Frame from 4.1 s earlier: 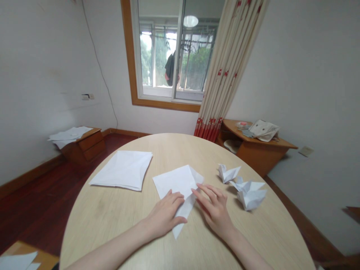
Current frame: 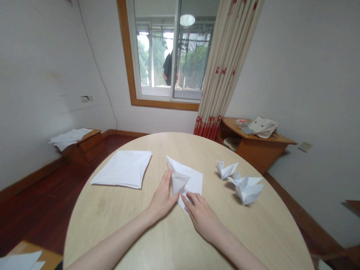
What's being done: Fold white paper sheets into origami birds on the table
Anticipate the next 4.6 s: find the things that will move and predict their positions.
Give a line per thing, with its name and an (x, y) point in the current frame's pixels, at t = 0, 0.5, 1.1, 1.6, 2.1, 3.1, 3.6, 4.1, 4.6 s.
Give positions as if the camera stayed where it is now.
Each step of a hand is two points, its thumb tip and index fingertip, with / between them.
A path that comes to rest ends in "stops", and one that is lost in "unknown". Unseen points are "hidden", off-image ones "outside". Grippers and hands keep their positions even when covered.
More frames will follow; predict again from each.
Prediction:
right hand: (187, 207)/(179, 197) (186, 211)/(179, 198) (185, 212)/(180, 198) (189, 208)/(175, 204) (200, 215)/(177, 208) (197, 223)/(192, 226) (201, 213)/(191, 224) (191, 204)/(185, 202) (190, 204)/(183, 196)

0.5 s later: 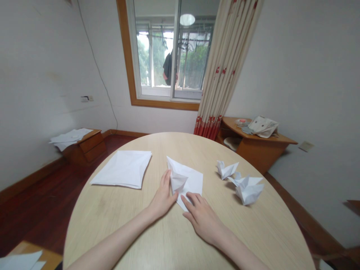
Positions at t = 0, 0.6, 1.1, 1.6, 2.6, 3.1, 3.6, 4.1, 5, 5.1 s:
left hand: (175, 192)/(172, 171) (176, 194)/(173, 170) (176, 195)/(170, 170) (176, 194)/(170, 171) (176, 195)/(168, 168) (176, 194)/(169, 168) (176, 194)/(171, 170) (177, 194)/(172, 173) (176, 199)/(181, 191) (176, 201)/(180, 193)
right hand: (186, 211)/(179, 198) (185, 212)/(180, 198) (190, 208)/(175, 204) (201, 215)/(177, 208) (197, 223)/(192, 226) (201, 214)/(192, 224) (192, 204)/(186, 202) (190, 204)/(183, 196) stops

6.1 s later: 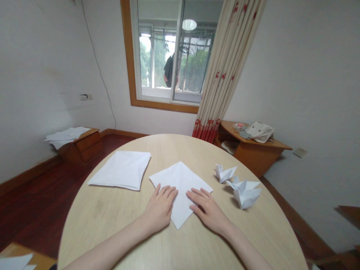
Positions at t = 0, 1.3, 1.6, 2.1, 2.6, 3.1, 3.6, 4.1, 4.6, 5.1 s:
left hand: (170, 205)/(179, 193) (180, 217)/(181, 204) (181, 215)/(181, 204) (180, 210)/(177, 208) (176, 201)/(176, 206) (177, 201)/(178, 204) (176, 207)/(180, 202) (177, 209)/(182, 207) (180, 215)/(185, 208) (182, 227)/(187, 207)
right hand: (190, 205)/(184, 194) (194, 220)/(186, 201) (195, 219)/(187, 201) (196, 219)/(188, 201) (198, 206)/(192, 193) (202, 194)/(205, 196) (201, 193)/(203, 183) (195, 197)/(203, 179) (192, 201)/(201, 179) (192, 198)/(204, 178)

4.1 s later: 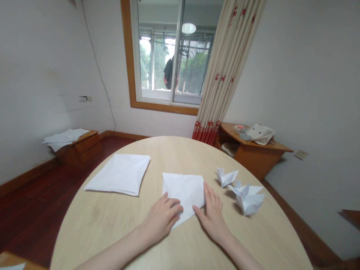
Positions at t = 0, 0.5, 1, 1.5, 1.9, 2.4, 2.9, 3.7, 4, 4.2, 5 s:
creased white paper sheet: (183, 195) (182, 196) (180, 199) (178, 199) (178, 199) (174, 197) stops
left hand: (177, 216)/(183, 214) (180, 223)/(186, 215) (183, 236)/(187, 214) (183, 241)/(188, 213) (183, 243)/(187, 213) (185, 234)/(186, 211) (179, 222)/(187, 212) stops
right hand: (196, 203)/(205, 184) (192, 207)/(202, 184) (193, 204)/(205, 183) (194, 201)/(205, 183) (194, 202)/(202, 183) (195, 203)/(200, 184) (194, 207)/(196, 215) (193, 223)/(195, 231) (192, 233)/(196, 237) (192, 239)/(196, 241) (191, 246)/(196, 247)

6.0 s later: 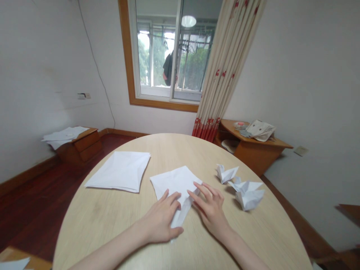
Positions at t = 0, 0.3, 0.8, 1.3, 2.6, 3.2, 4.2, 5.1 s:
left hand: (181, 231)/(181, 213) (171, 228)/(179, 222) (170, 203)/(176, 201) (166, 185)/(167, 175) (173, 205)/(177, 182) (173, 205)/(179, 182) (171, 196)/(172, 174) (170, 198)/(171, 173)
right hand: (198, 201)/(188, 192) (200, 197)/(196, 199) (198, 197)/(199, 204) (191, 206)/(191, 212) (183, 214)/(182, 198) (185, 213)/(183, 198) (184, 218)/(176, 205) (183, 220)/(177, 206)

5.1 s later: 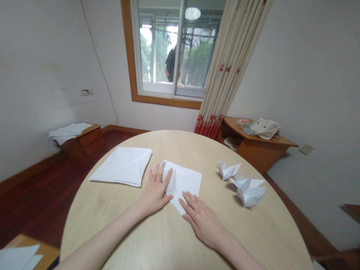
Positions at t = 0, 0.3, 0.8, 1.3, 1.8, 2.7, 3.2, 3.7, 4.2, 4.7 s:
left hand: (171, 193)/(172, 169) (171, 193)/(170, 168) (171, 193)/(170, 167) (171, 194)/(171, 168) (172, 193)/(172, 169) (171, 194)/(184, 181) (177, 198)/(178, 191) (174, 197)/(172, 199) (179, 204)/(173, 199) (172, 195)/(174, 193)
right hand: (184, 214)/(177, 201) (186, 212)/(175, 203) (186, 214)/(172, 204) (189, 222)/(180, 214) (194, 230)/(188, 224) (193, 203)/(182, 192) (191, 204)/(182, 193) (191, 204)/(183, 192) (191, 204)/(185, 193) (192, 202)/(186, 199)

